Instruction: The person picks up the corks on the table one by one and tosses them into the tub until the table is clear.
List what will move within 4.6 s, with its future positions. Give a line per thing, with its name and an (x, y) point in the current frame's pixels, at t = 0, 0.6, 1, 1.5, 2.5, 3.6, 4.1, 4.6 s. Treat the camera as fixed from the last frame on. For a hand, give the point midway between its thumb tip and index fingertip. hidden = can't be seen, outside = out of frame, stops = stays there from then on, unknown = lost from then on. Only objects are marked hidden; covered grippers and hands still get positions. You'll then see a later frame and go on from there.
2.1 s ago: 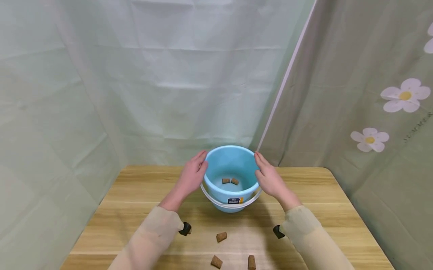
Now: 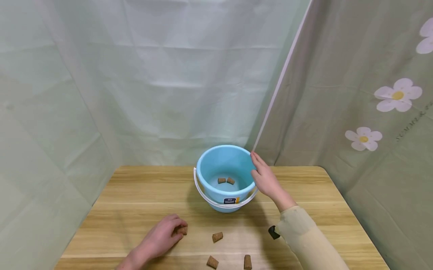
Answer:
brown cork: (182, 230) (181, 229) (180, 224) (181, 205) (204, 177) (215, 166) (221, 165) (224, 173)
left hand: (177, 233) (177, 231) (176, 226) (178, 207) (201, 178) (211, 169) (217, 167) (220, 168)

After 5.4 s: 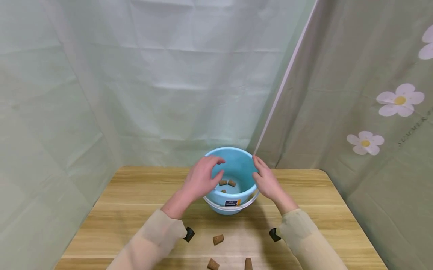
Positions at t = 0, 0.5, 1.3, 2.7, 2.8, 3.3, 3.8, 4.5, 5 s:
brown cork: (213, 265) (213, 265) (213, 265) (213, 264) (213, 264) (213, 264) (212, 259) (211, 241) (212, 211)
left hand: (217, 169) (207, 186) (204, 249) (205, 266) (205, 266) (206, 264) (207, 259) (206, 242) (207, 212)

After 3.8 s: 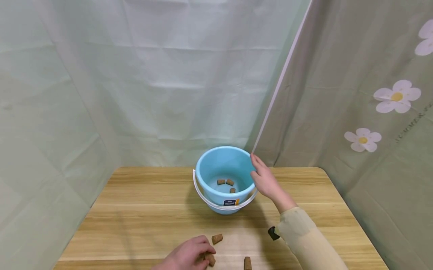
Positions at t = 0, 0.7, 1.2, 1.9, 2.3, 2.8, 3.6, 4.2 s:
brown cork: (210, 259) (210, 241) (210, 211) (211, 179) (213, 174) (218, 173) hidden hidden
left hand: (206, 259) (204, 243) (205, 212) (208, 181) (209, 176) (214, 175) (219, 171) (219, 171)

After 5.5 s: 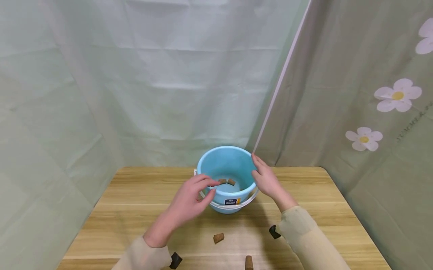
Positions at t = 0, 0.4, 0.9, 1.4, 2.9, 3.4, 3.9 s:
left hand: (211, 189) (207, 219) (206, 237) (211, 240) (213, 236) (216, 238) (212, 241)

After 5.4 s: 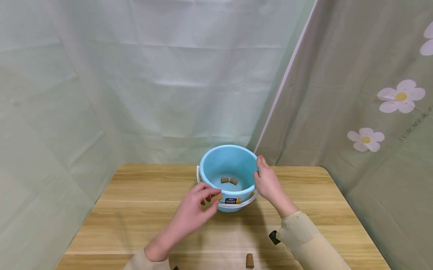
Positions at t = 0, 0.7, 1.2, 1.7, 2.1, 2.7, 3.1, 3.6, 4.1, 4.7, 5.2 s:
brown cork: (216, 197) (219, 186) (221, 182) (221, 177) (225, 173) hidden hidden hidden (224, 186) stops
left hand: (212, 199) (215, 187) (217, 183) (216, 178) (220, 174) (225, 170) (226, 173) (229, 195) (239, 231) (247, 266) (243, 265)

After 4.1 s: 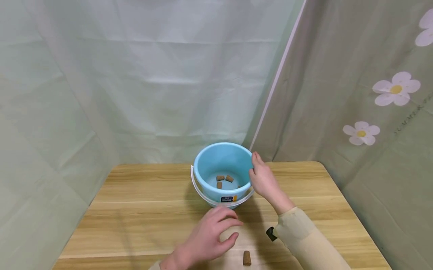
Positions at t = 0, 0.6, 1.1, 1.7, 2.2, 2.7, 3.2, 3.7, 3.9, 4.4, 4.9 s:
brown cork: (247, 258) (247, 258) (244, 259) (243, 258) (241, 256) (240, 253) (237, 249) (236, 243) (237, 241) (236, 235) (234, 225)
left hand: (234, 230) (243, 265) (240, 263) (239, 262) (237, 260) (238, 256) (237, 253) (235, 247) (234, 244) (234, 240) (232, 228)

